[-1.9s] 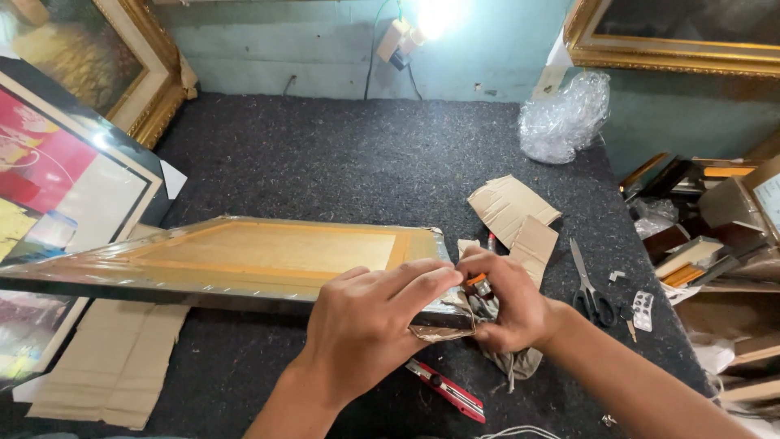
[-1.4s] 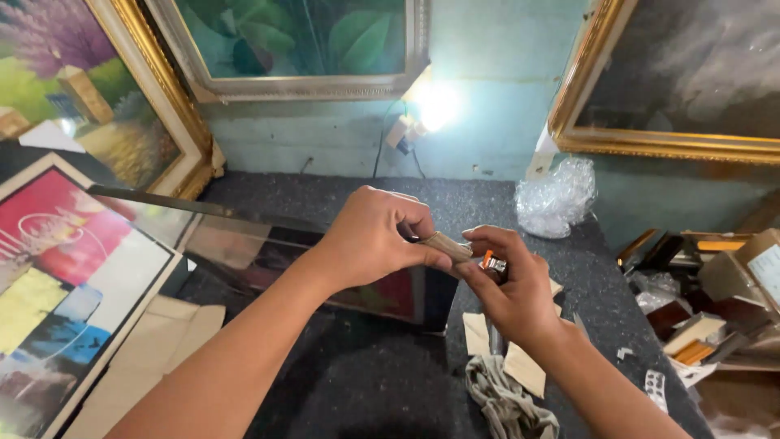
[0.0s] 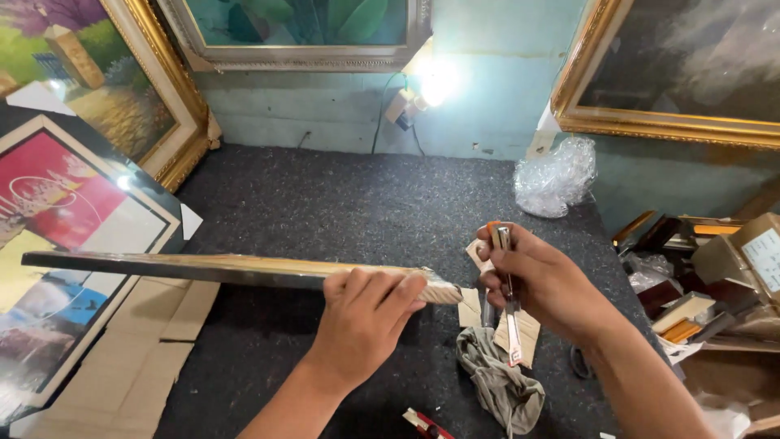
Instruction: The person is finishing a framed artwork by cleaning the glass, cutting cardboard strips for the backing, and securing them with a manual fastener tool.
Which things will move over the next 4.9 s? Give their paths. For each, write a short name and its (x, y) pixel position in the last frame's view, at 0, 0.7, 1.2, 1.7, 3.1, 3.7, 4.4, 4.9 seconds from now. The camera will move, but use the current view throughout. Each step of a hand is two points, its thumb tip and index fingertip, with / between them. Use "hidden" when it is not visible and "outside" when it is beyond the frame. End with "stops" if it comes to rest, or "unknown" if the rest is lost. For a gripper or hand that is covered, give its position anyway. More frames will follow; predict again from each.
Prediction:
black picture frame wrapped in plastic: (238, 270) (250, 316) (250, 313) (252, 313) (252, 294) (251, 297) (249, 293) (259, 284)
orange and metal stapler: (507, 290) (421, 345) (414, 350) (417, 356) (411, 330) (458, 287) (426, 324) hidden
folded cardboard strip: (440, 291) (425, 370) (418, 369) (420, 371) (421, 345) (420, 348) (427, 346) (431, 335)
left hand: (422, 295)/(420, 288) (407, 371)/(406, 360) (407, 376)/(400, 354) (406, 380)/(401, 351) (408, 355)/(406, 313) (409, 365)/(407, 335) (421, 353)/(412, 331) (422, 345)/(422, 307)
right hand: (491, 257)/(474, 237) (425, 395)/(403, 328) (419, 385)/(404, 337) (420, 388)/(403, 343) (421, 357)/(401, 317) (458, 288)/(452, 309) (430, 352)/(415, 308) (433, 351)/(424, 309)

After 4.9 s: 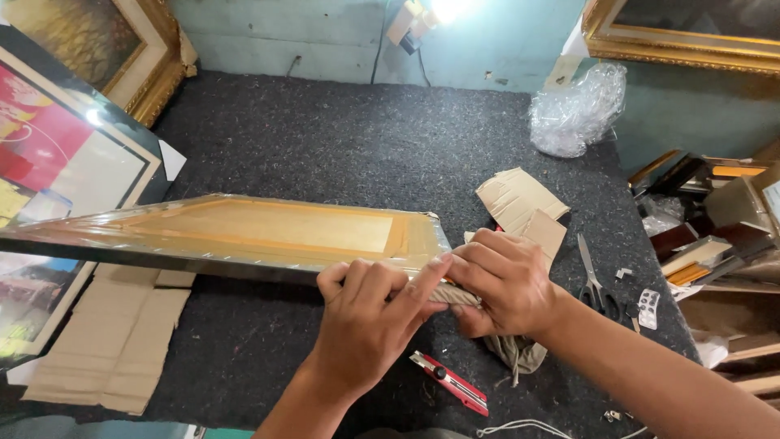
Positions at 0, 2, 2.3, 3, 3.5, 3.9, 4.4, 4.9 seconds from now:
black picture frame wrapped in plastic: (250, 237) (282, 78) (312, 97) (308, 74) (297, 117) (282, 185) (304, 243) (324, 295)
orange and metal stapler: hidden hidden (532, 223) (485, 233) (584, 143) (561, 179) (524, 300) (559, 307)
folded cardboard strip: (453, 294) outside outside outside outside outside (1, 281) (32, 391)
folded cardboard strip: hidden hidden hidden (479, 257) (534, 110) (516, 158) (542, 233) (526, 319)
left hand: (443, 304)/(443, 263) outside (497, 10)/outside outside (574, 62)/(498, 37) (525, 168)/(462, 142) (541, 233)/(468, 212) (526, 294)/(484, 296)

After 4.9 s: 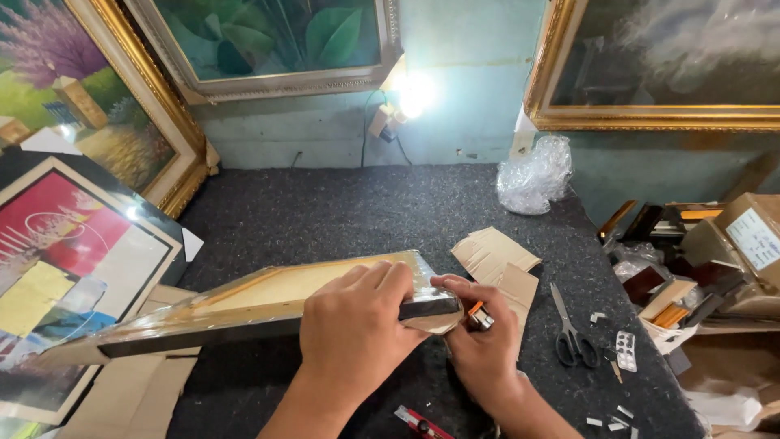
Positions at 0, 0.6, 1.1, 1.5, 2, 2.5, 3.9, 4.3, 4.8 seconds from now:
black picture frame wrapped in plastic: (274, 305) (307, 314) (301, 323) (296, 323) (294, 323) (292, 321) (290, 317) stops
orange and metal stapler: (479, 317) (497, 348) (466, 308) (481, 348) (479, 343) (474, 300) (460, 299) (449, 339) (461, 339)
folded cardboard strip: (73, 354) (123, 409) (119, 425) (115, 422) (113, 416) (113, 414) (107, 400) (108, 396) (108, 390)
folded cardboard strip: (436, 321) (444, 376) (436, 402) (433, 402) (434, 401) (433, 395) (425, 387) (426, 384) (424, 380)
left hand: (437, 302)/(397, 301) (417, 357)/(439, 336) (402, 372)/(432, 360) (405, 372)/(425, 363) (421, 370)/(423, 367) (410, 374)/(424, 360) (417, 364)/(412, 356) (409, 360)/(413, 351) (417, 358)/(412, 348)
right hand: (441, 309)/(449, 291) (478, 309)/(465, 297) (470, 316)/(473, 329) (432, 394)/(427, 329) (442, 386)/(430, 339) (471, 300)/(479, 321) (459, 295)/(469, 326) (448, 363)/(421, 319) (423, 371)/(418, 328)

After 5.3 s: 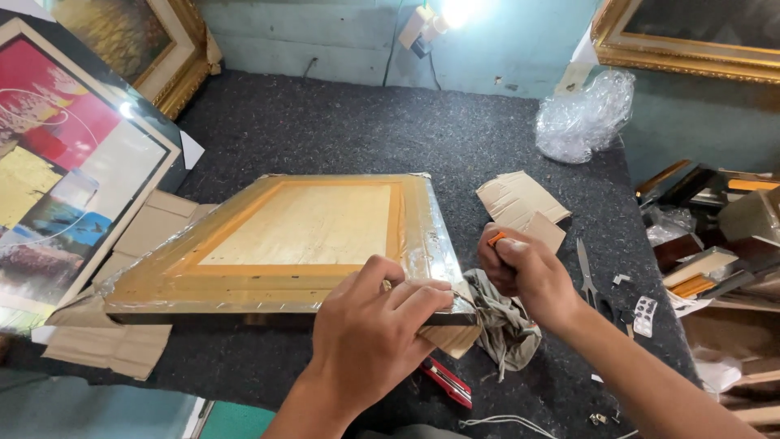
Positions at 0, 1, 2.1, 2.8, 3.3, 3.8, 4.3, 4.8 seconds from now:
black picture frame wrapped in plastic: (302, 240) (301, 239) (247, 200) (290, 88) (245, 123) (292, 209) (273, 221) (259, 217)
orange and metal stapler: (500, 245) (471, 299) (489, 259) (490, 74) (491, 108) (520, 271) (461, 239) (416, 253)
folded cardboard strip: (83, 312) (81, 308) outside outside outside (93, 282) (65, 288) (41, 274)
folded cardboard strip: (452, 337) (450, 335) (418, 272) (452, 36) (441, 91) (450, 255) (422, 280) (413, 277)
left hand: (433, 308)/(443, 305) (432, 321)/(458, 243) (433, 269)/(409, 248) (458, 1)/(450, 4) (440, 115)/(424, 76) (432, 265)/(430, 252) (409, 292)/(404, 278) (399, 286)/(393, 270)
right hand: (498, 249)/(503, 268) (464, 333)/(456, 279) (442, 261)/(440, 233) (459, 55)/outside (453, 112)/(448, 76) (498, 190)/(488, 217) (460, 240)/(461, 264) (410, 290)/(395, 237)

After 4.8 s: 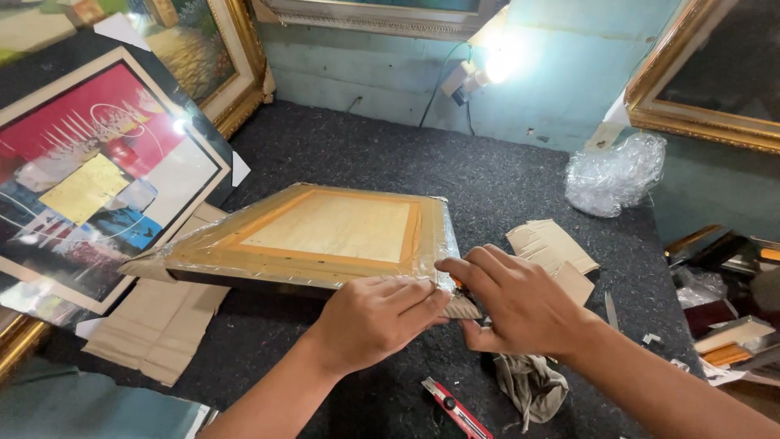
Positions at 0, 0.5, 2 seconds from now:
black picture frame wrapped in plastic: (327, 235) (318, 228) (315, 214)
orange and metal stapler: (463, 284) (492, 274) (494, 252)
folded cardboard strip: (144, 266) (141, 252) (145, 219)
folded cardboard strip: (461, 307) (452, 307) (448, 284)
left hand: (448, 314)/(444, 298) (443, 311)/(433, 295) (443, 287)/(448, 246)
right hand: (455, 319)/(443, 268) (444, 320)/(438, 283) (449, 292)/(456, 272)

